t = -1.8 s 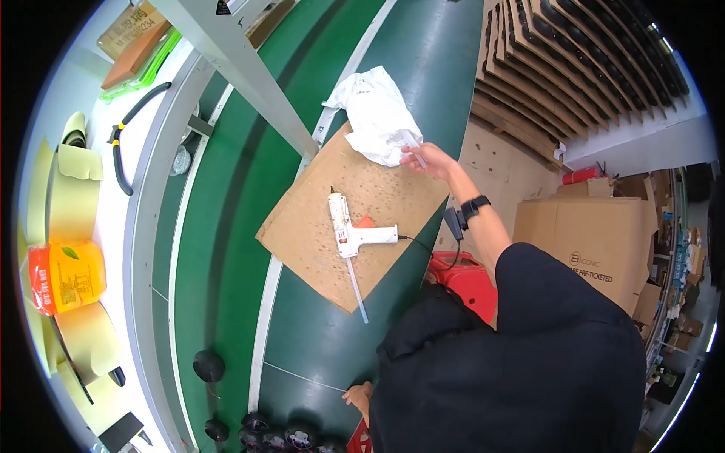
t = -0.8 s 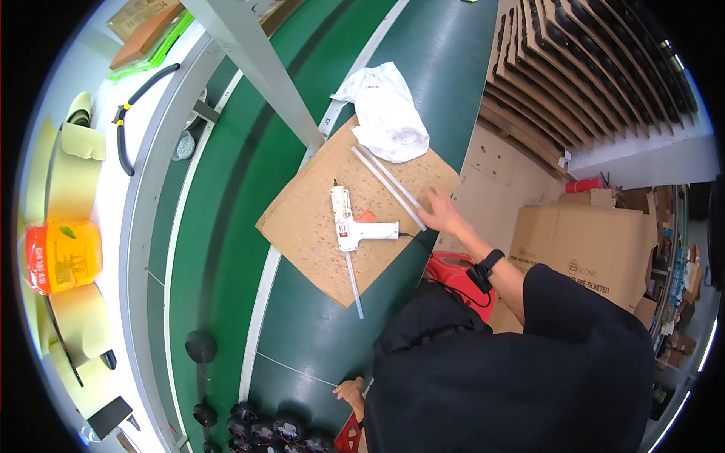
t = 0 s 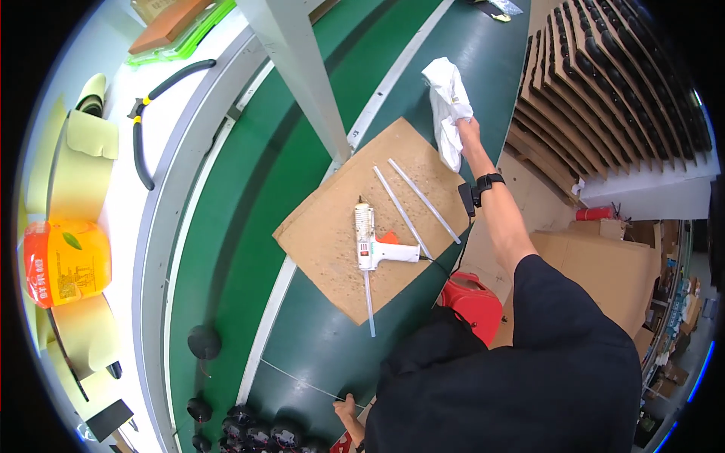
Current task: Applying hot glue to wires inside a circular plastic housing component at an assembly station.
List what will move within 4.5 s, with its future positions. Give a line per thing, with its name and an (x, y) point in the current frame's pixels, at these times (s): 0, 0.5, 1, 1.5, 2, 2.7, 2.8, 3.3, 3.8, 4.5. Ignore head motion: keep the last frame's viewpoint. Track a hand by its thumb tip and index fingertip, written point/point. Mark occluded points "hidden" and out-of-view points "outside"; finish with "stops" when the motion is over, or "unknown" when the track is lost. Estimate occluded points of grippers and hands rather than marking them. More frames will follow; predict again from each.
white woven plastic bag: (449, 110) (396, 197) (317, 341) (309, 341) (307, 327) (305, 261) (302, 256) (308, 292) (321, 266) (317, 306)
left hand: (349, 393)/(342, 401) (336, 344)/(320, 329) (314, 358)/(315, 336) (306, 348)/(310, 328) (317, 348)/(323, 329) (378, 342)/(382, 338) (362, 341)/(370, 332) (333, 331)/(330, 327) (333, 340)/(312, 336) (340, 351)/(337, 353)
right hand: (457, 119)/(456, 110) (410, 217)/(404, 200) (343, 344)/(327, 322) (356, 353)/(346, 352) (361, 327)/(353, 325) (328, 280)/(323, 280) (323, 285)/(317, 284) (334, 321)/(320, 299) (327, 296)/(322, 291) (334, 308)/(334, 312)

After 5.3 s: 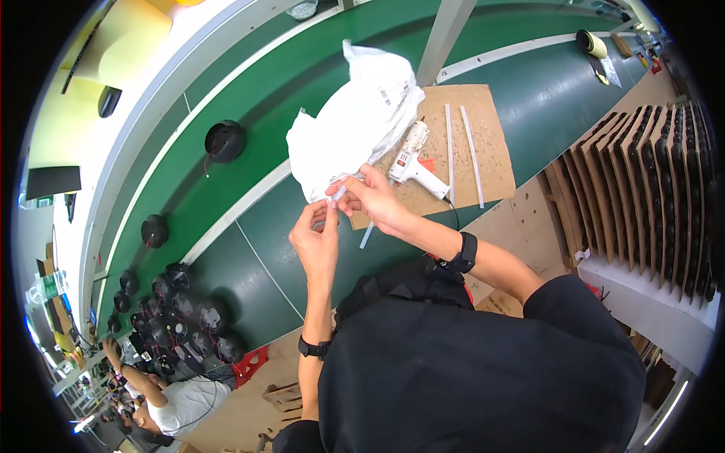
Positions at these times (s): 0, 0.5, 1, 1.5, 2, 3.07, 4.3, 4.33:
white woven plastic bag: (351, 125) (353, 148) (252, 173) (289, 151) (354, 58) (348, 72) (335, 65) (336, 65)
white hot glue gun: (409, 159) (409, 159) (409, 159) (409, 159) (409, 159) (376, 150) (498, 166) (499, 164)
translucent glue stick: (338, 194) (366, 197) (378, 215) (483, 143) (476, 146) stops
round black housing with wires: (224, 142) (224, 142) (224, 142) (224, 142) (224, 142) (269, 249) (290, 280) (290, 280)
left hand: (332, 204)/(328, 204) (319, 211)/(311, 204) (243, 202)/(246, 191) (230, 208)/(238, 187) (293, 61)/(304, 55) (294, 259)/(260, 235) (348, 86)/(340, 69) (341, 90)/(334, 76)
right hand: (342, 177)/(339, 178) (356, 170)/(351, 179) (434, 242)/(413, 241) (490, 178)/(493, 162) (510, 195)/(509, 186) (429, 184)/(433, 159) (496, 230)/(491, 218) (497, 231)/(491, 217)

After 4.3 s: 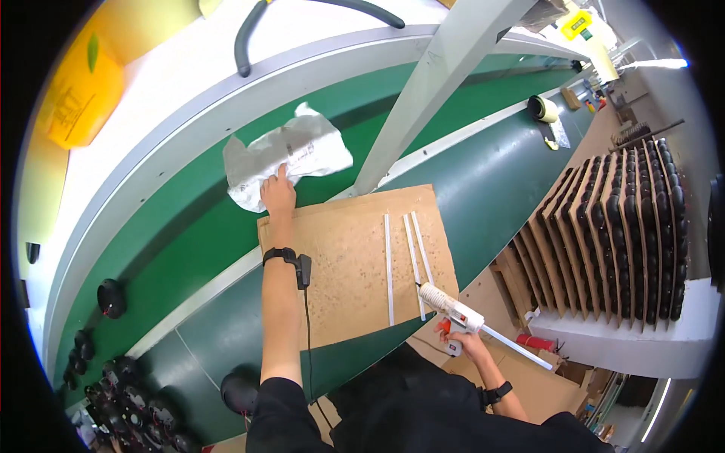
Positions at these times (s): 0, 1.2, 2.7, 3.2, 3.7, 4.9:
white woven plastic bag: (284, 154) (319, 248) (328, 261) stops
white hot glue gun: (453, 311) (423, 320) (284, 367) (301, 377) (279, 384) (279, 383)
round black housing with wires: (240, 391) (240, 391) (274, 366) (270, 362) (269, 366) (277, 367)
left hand: (288, 185)/(281, 167) (275, 281)/(261, 257) (277, 381)/(272, 380) (267, 358)/(266, 351) (261, 350)/(263, 345) (244, 376)/(230, 355)
right hand: (447, 337)/(441, 323) (430, 311)/(428, 308) (343, 391)/(337, 383) (349, 406)/(350, 396) (333, 409)/(330, 398) (330, 413)/(328, 399)

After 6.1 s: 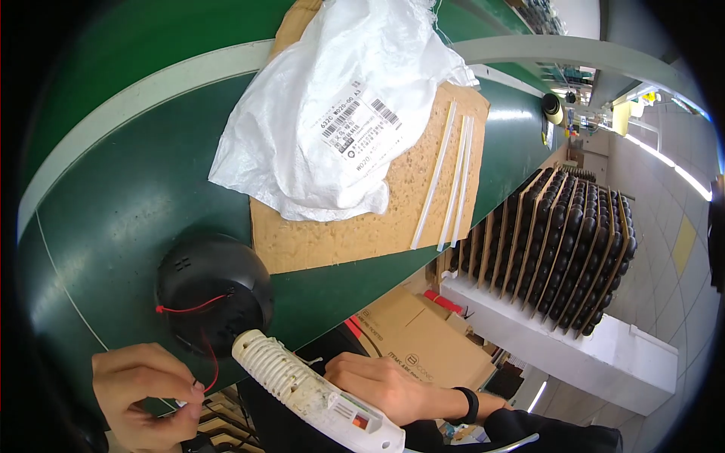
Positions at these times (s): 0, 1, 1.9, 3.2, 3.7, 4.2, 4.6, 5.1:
white woven plastic bag: (340, 119) (340, 119) (340, 119) (340, 119) (340, 119) (366, 10) outside outside
white hot glue gun: (317, 396) (301, 398) (292, 397) (374, 371) (494, 307) (499, 276) (433, 222) (349, 139)
round black housing with wires: (214, 294) (178, 313) (211, 293) (190, 342) (105, 365) (105, 365) (105, 365) (109, 355)
left hand: (202, 399)/(190, 386) (153, 279)/(147, 266) (153, 386)/(142, 374) (250, 335)/(163, 259) (151, 354)/(118, 332) (324, 102)/(304, 60) (247, 355)/(233, 326) (149, 337)/(67, 285)
right hand: (337, 404)/(335, 387) (318, 412)/(318, 391) (318, 406)/(318, 388) (377, 407)/(367, 392) (472, 346)/(467, 331) (484, 307)/(481, 294) (433, 258)/(433, 235) (353, 178)/(366, 142)

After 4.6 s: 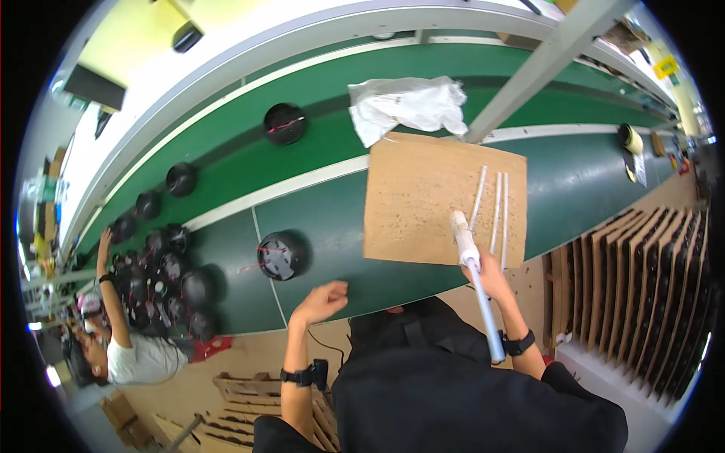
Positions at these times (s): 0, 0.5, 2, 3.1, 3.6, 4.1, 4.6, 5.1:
white hot glue gun: (466, 243) (425, 200) (426, 214) (466, 211) (465, 208) (464, 214) (424, 280) (402, 281)
round black housing with wires: (283, 255) (282, 256) (227, 264) stops
round black housing with wires: (284, 123) (284, 123) (313, 189) (340, 245) (340, 245) (340, 245) (340, 245) (337, 255)
left hand: (345, 301)/(344, 288) (297, 276)/(268, 236) (319, 216)/(289, 175) (352, 142)/(340, 120) (367, 141)/(367, 113) (320, 228)/(325, 219) (337, 284)/(337, 271) (325, 268)/(321, 262)
right hand: (465, 267)/(469, 253) (431, 224)/(435, 201) (427, 239)/(436, 217) (454, 237)/(458, 216) (452, 240)/(454, 214) (455, 243)/(453, 224) (415, 306)/(418, 303) (403, 303)/(395, 294)

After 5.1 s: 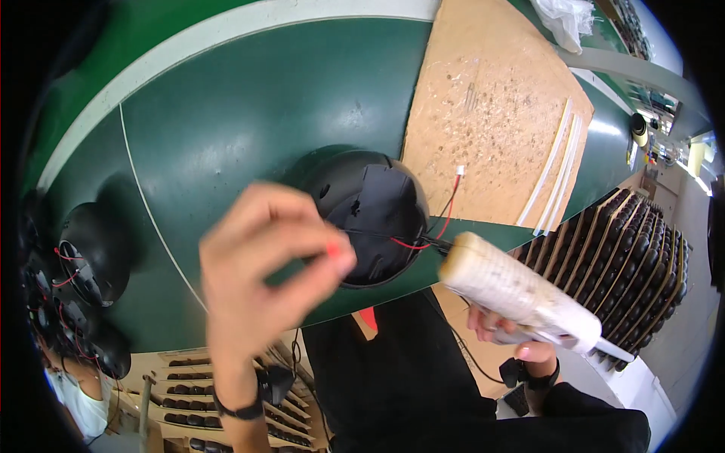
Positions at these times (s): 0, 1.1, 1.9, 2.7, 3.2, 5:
white hot glue gun: (521, 297) (433, 336) (447, 326) (456, 353) (447, 348) (556, 271)
round black housing with wires: (365, 217) (363, 212) (354, 214) (354, 214) (364, 262) (369, 244)
left hand: (340, 264)/(330, 248) (331, 186)/(317, 187) (312, 309)/(308, 166) (289, 310)/(271, 263) (384, 206)/(387, 189) (378, 293)/(323, 202)
right hand: (534, 349)/(505, 321) (440, 355)/(448, 333) (444, 352)/(451, 326) (458, 367)/(461, 345) (454, 358)/(458, 342) (537, 313)/(534, 299)

